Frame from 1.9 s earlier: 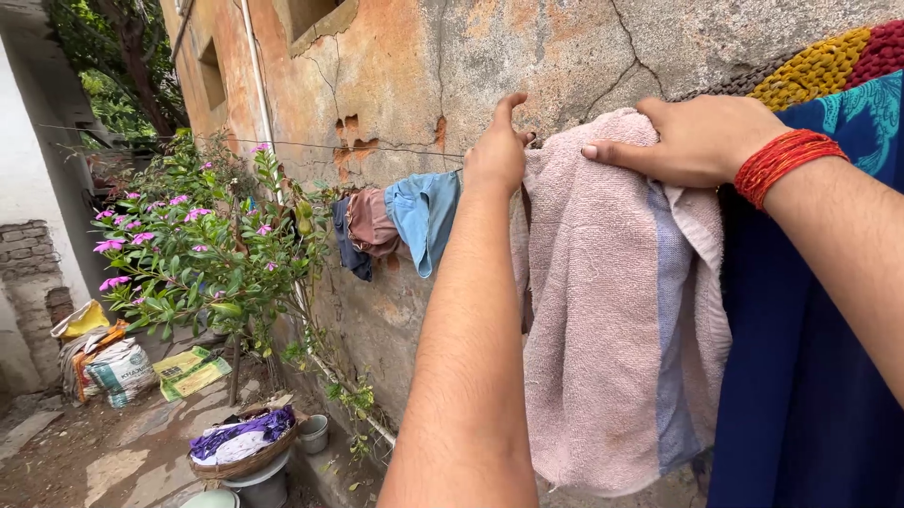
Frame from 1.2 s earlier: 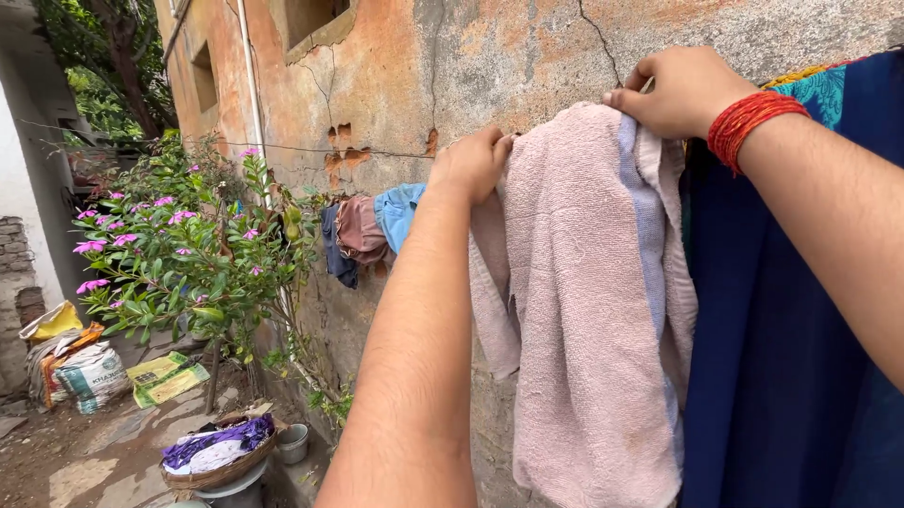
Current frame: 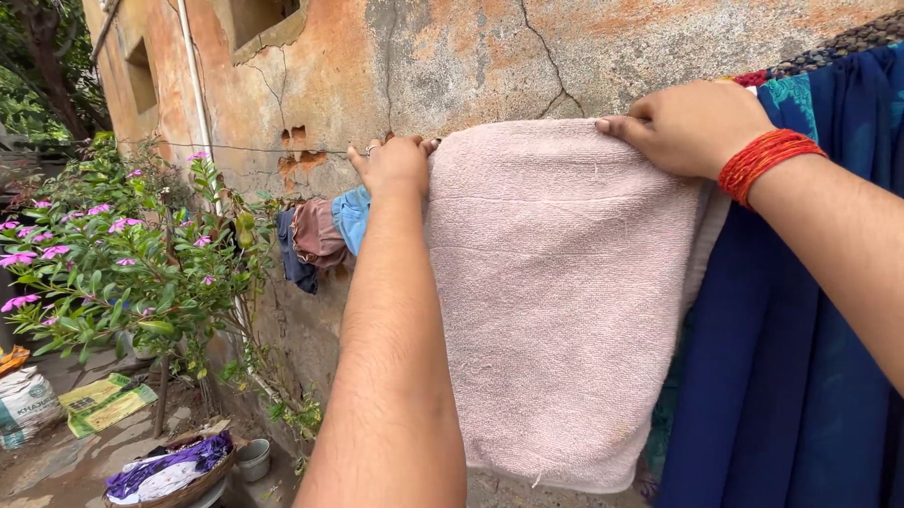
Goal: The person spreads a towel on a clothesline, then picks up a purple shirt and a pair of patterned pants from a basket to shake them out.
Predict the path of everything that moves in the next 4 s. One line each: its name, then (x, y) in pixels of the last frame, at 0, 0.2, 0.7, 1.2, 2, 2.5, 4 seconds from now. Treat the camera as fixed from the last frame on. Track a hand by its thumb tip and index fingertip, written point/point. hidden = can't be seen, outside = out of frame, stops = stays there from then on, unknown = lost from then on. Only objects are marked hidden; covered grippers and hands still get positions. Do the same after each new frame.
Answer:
pink towel with blue stripes: (554, 296) (561, 295) (582, 286) (616, 293) (609, 283) (615, 278) (606, 274)
left hand: (428, 145)/(422, 151) (454, 143)/(460, 130) (465, 146)/(458, 149) (482, 114)/(471, 118) (440, 128)/(427, 142) (457, 134)/(438, 138) (469, 142)/(458, 145)
right hand: (604, 127)/(629, 131) (593, 125)/(623, 130) (582, 143)/(618, 136) (601, 101)/(632, 113) (575, 133)/(611, 136) (548, 119)/(568, 118) (521, 159)/(555, 120)

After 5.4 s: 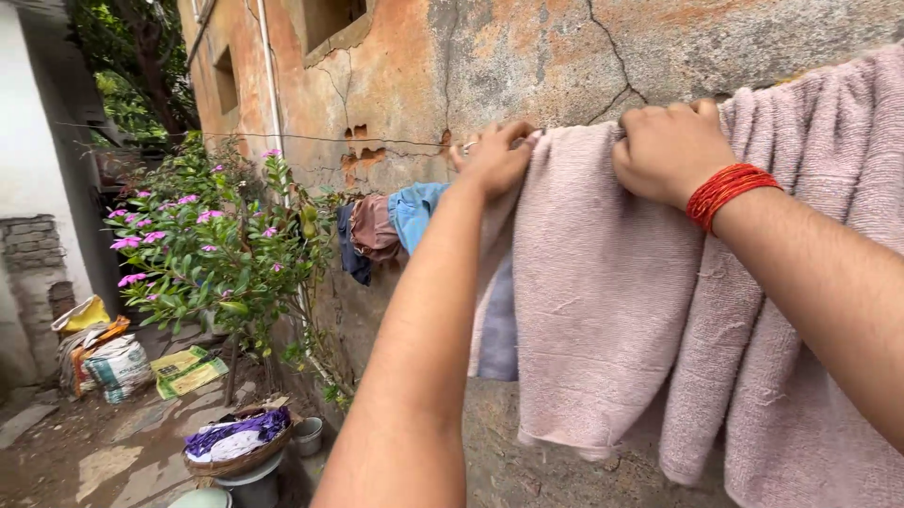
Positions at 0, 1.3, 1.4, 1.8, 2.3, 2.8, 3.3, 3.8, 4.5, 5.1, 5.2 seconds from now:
pink towel with blue stripes: (685, 282) (696, 295) (691, 299) (689, 294) (693, 280) (692, 283) (698, 279) (689, 266) (685, 272) (675, 261) (671, 265)
left hand: (536, 140)/(534, 136) (524, 127)/(541, 125) (563, 126)/(570, 127) (480, 141)/(472, 140) (482, 129)/(481, 135) (519, 145)/(532, 124) (516, 158)/(525, 132) (653, 131)/(666, 105) (585, 137)/(585, 117) (587, 139)/(594, 118) (617, 150)/(640, 118)
right hand: (624, 144)/(636, 135) (653, 146)/(642, 130) (657, 145)/(637, 127) (647, 141)/(650, 124) (666, 136)/(647, 100) (629, 129)/(635, 113) (654, 136)/(652, 119) (776, 124)/(789, 74) (818, 92)/(825, 56) (796, 86)/(787, 69) (783, 97)/(773, 91)

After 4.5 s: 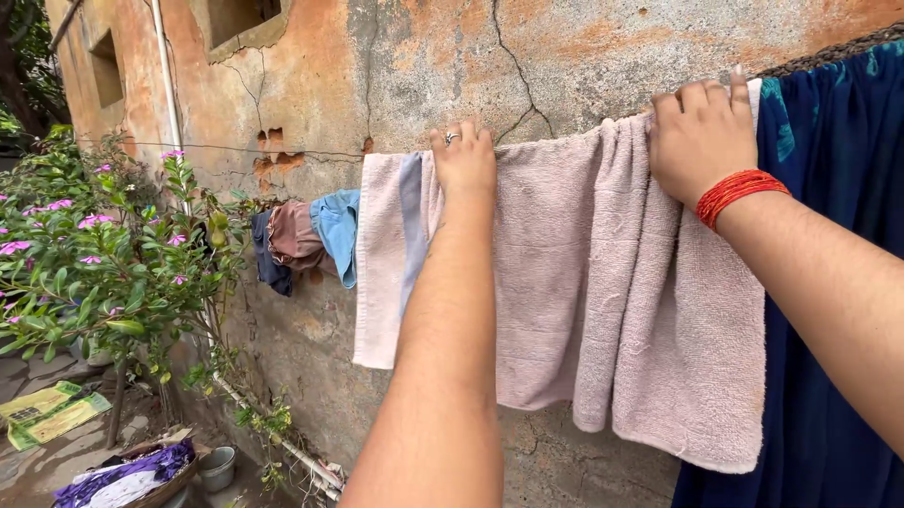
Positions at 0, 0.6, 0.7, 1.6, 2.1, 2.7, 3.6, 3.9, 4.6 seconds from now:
pink towel with blue stripes: (572, 268) (565, 258) (562, 262) (560, 263) (554, 269) (509, 256) (500, 245) (511, 236) (586, 256)
left hand: (488, 150)/(488, 131) (490, 151)/(496, 133) (515, 162)/(533, 135) (601, 133)/(582, 117) (619, 124)/(642, 110) (601, 126)/(594, 107) (597, 123)/(583, 107) (585, 131)/(576, 101) (604, 137)/(597, 111)
right hand: (657, 122)/(661, 94) (642, 116)/(636, 102) (635, 124)/(628, 119) (611, 128)/(594, 118) (696, 94)/(709, 91) (684, 127)/(710, 152) (652, 117)/(650, 137) (735, 53)/(742, 76) (714, 109)/(741, 74)

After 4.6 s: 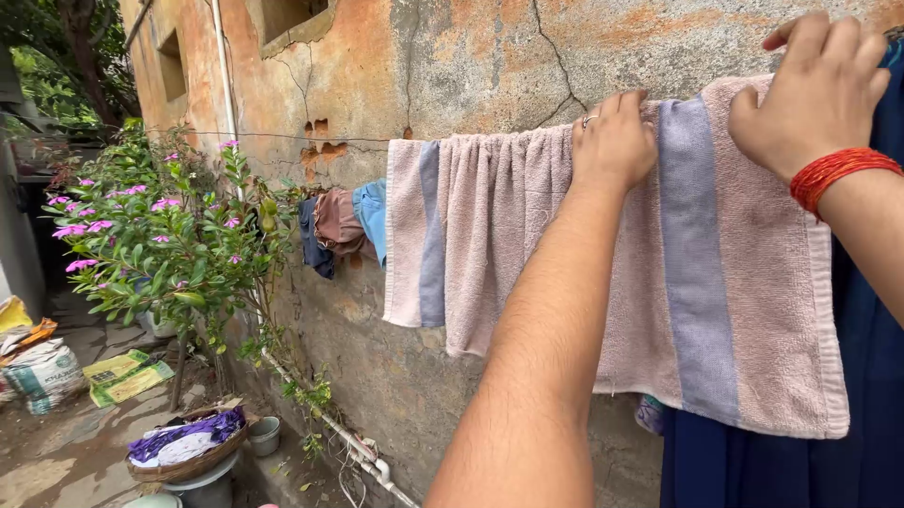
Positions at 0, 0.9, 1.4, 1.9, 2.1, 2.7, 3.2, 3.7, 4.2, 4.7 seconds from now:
pink towel with blue stripes: (614, 254) (507, 254) (507, 254) hidden hidden hidden hidden hidden hidden hidden
left hand: (639, 130)/(633, 102) (331, 248)/(312, 219) (55, 354)/(31, 312) outside outside outside outside outside (34, 291)/(35, 276) (95, 293)/(95, 283)
right hand: (763, 98)/(796, 59) (334, 228)/(336, 203) outside/(21, 300) outside outside outside outside outside (29, 283)/(48, 273) (93, 285)/(106, 280)

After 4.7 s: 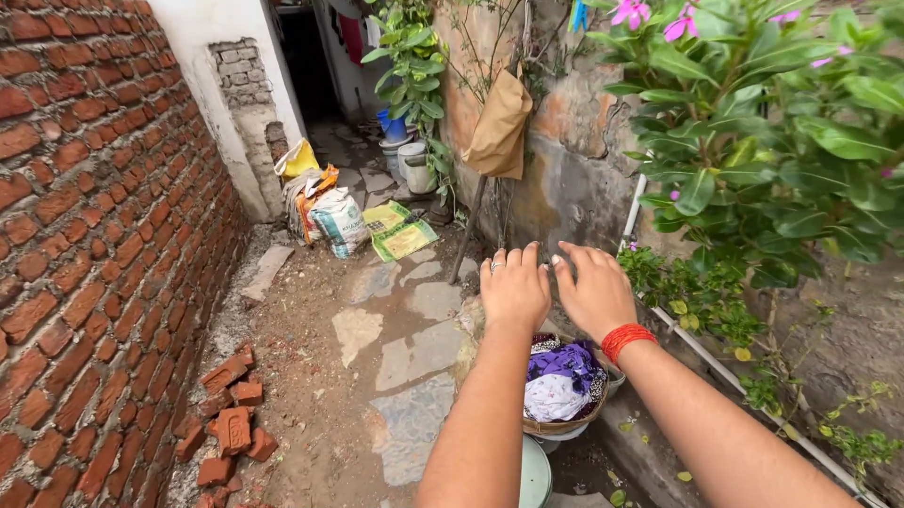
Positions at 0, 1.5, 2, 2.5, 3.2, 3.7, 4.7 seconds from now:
purple patterned shirt: (565, 363) (565, 363) (565, 363) (565, 363) (549, 393) (553, 393) (564, 402)
left hand: (541, 266)/(531, 241) (540, 336)/(534, 326) (545, 387)/(540, 373) (546, 420)/(546, 401) (555, 423)/(553, 417) (545, 382)/(549, 375) (567, 393)/(573, 396)
right hand: (560, 261)/(565, 245) (548, 329)/(554, 326) (549, 382)/(556, 378) (554, 417)/(558, 398) (563, 427)/(561, 412) (593, 419)/(599, 408) (576, 419)/(573, 406)

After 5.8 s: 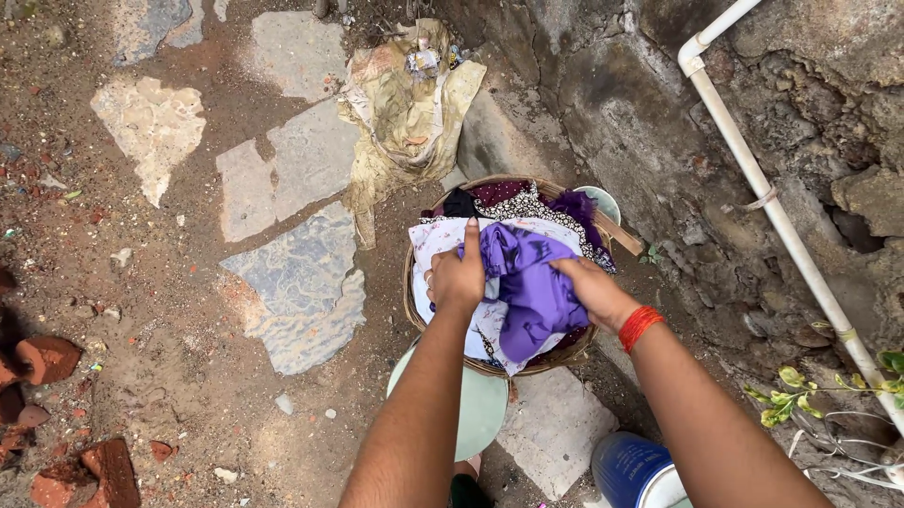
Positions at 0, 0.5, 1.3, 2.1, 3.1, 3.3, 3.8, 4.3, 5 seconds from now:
purple patterned shirt: (530, 282) (544, 266) (516, 243) (562, 263) (584, 266) (586, 262) (585, 246) (598, 187) (654, 170)
left hand: (479, 223)/(462, 257) (481, 220)/(537, 245) (581, 221)/(576, 219) (544, 300)/(505, 229) (606, 322)/(580, 312) (600, 316)/(569, 307) (594, 271)/(556, 212) (547, 178)/(539, 159) (608, 150)/(582, 118)
right hand: (556, 256)/(542, 267) (591, 220)/(547, 233) (540, 298)/(588, 192) (585, 245)/(569, 239) (582, 222)/(569, 229) (584, 224)/(572, 230) (623, 189)/(589, 204) (661, 127)/(640, 161) outside/(671, 42)

